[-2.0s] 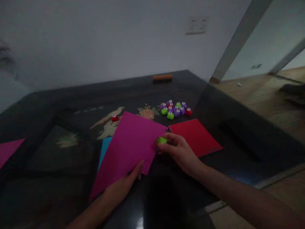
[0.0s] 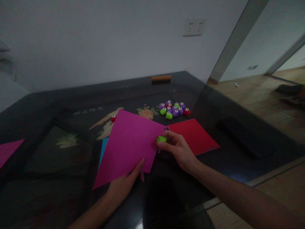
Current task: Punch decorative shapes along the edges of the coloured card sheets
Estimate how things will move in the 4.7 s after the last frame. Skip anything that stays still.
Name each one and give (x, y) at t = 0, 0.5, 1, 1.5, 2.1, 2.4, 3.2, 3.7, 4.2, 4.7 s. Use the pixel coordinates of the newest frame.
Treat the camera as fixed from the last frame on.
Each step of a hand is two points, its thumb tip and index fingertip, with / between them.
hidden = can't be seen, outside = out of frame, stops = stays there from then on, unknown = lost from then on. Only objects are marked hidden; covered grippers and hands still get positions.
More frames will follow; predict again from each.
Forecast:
magenta card sheet: (129, 146) (126, 144) (121, 139) (120, 137) (120, 137) (120, 137) (120, 136) (120, 136) (128, 127) (128, 124)
green craft punch: (161, 139) (159, 140) (160, 136) (163, 135) (162, 136) (162, 136) (158, 141) (166, 130) (165, 130) (162, 131)
left hand: (142, 163)/(140, 179) (140, 157)/(138, 178) (137, 154)/(136, 175) (136, 152)/(135, 171) (136, 152)/(135, 172) (136, 152)/(134, 171) (135, 151)/(134, 170) (136, 152)/(134, 169) (136, 150)/(132, 161) (128, 145)/(126, 153)
right hand: (157, 144)/(157, 139) (156, 147)/(155, 135) (160, 136)/(154, 133) (166, 125)/(155, 134) (162, 131)/(156, 139) (162, 130)/(156, 137) (160, 136)/(153, 142) (167, 127)/(161, 125) (162, 136)/(160, 125) (160, 134)/(160, 128)

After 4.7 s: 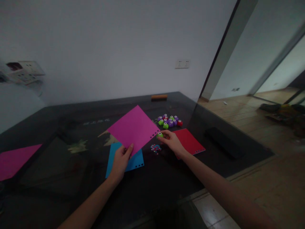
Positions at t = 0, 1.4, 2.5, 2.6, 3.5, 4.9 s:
magenta card sheet: (134, 129) (140, 134) (153, 142) (154, 141) (172, 135) (185, 142)
green craft punch: (160, 135) (171, 115) stops
left hand: (134, 144)/(131, 152) (139, 146)/(137, 152) (143, 151)/(142, 157) (141, 148)/(142, 152) (161, 138)/(161, 138) (182, 159)/(182, 148)
right hand: (158, 137)/(158, 134) (171, 115)/(171, 114) (167, 139)/(168, 137) (168, 139)/(168, 138) (183, 134)/(183, 130) (192, 137)/(190, 131)

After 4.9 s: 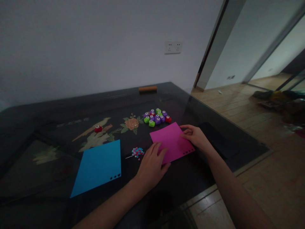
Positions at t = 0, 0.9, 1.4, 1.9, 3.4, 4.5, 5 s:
left hand: (167, 164)/(168, 150) (168, 163)/(168, 150) (167, 162)/(168, 149) (167, 161)/(167, 150) (167, 162)/(168, 151) (101, 145)/(106, 139) (88, 148)/(92, 142)
right hand: (181, 136)/(179, 128) (183, 131)/(180, 128) (155, 130)/(154, 131) (155, 132)/(154, 131) (175, 125)/(173, 126) (176, 124)/(175, 124) (173, 118)/(172, 119)

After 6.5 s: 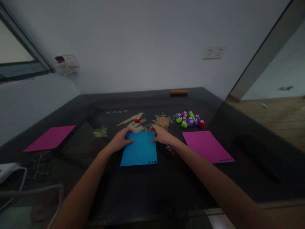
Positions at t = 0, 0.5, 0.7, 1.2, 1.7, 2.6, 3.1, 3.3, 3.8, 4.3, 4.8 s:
blue card sheet: (140, 148) (138, 142) (138, 140) (144, 127) (166, 124) (177, 117) (178, 116) (179, 115) (179, 114) (178, 115) (177, 115)
red craft punch: (137, 120) (137, 120) (137, 120) (137, 120) (137, 120) (137, 120) (151, 126) (155, 132) (162, 135) (164, 138) (164, 138)
left hand: (134, 140)/(134, 134) (131, 129)/(129, 127) (130, 127)/(129, 125) (135, 129)/(136, 128) (135, 130)/(137, 131) (140, 123)/(138, 120) (156, 129)/(154, 124) (158, 132)/(158, 128) (164, 136)/(164, 132) (166, 138)/(166, 135) (166, 139)/(165, 135)
right hand: (154, 141)/(150, 132) (149, 137)/(151, 136) (149, 138)/(153, 141) (154, 132)/(156, 133) (172, 133)/(175, 134) (178, 130)/(178, 128) (179, 128)/(179, 127) (179, 128)/(179, 126) (178, 129)/(177, 125) (177, 130)/(179, 134) (176, 131)/(178, 134)

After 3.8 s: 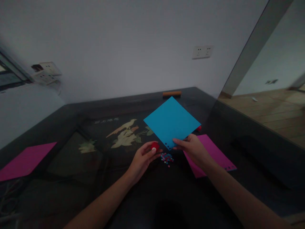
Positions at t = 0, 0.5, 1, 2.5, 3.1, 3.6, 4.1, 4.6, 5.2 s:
blue card sheet: (172, 122) (171, 122) (169, 123) (160, 128) stops
left hand: (156, 149)/(157, 143) (159, 151)/(159, 146) (159, 152)/(159, 146) (160, 150)/(160, 148) stops
right hand: (172, 139)/(171, 133) (170, 140)/(174, 143) (169, 141)/(172, 143) (163, 144)/(167, 147) stops

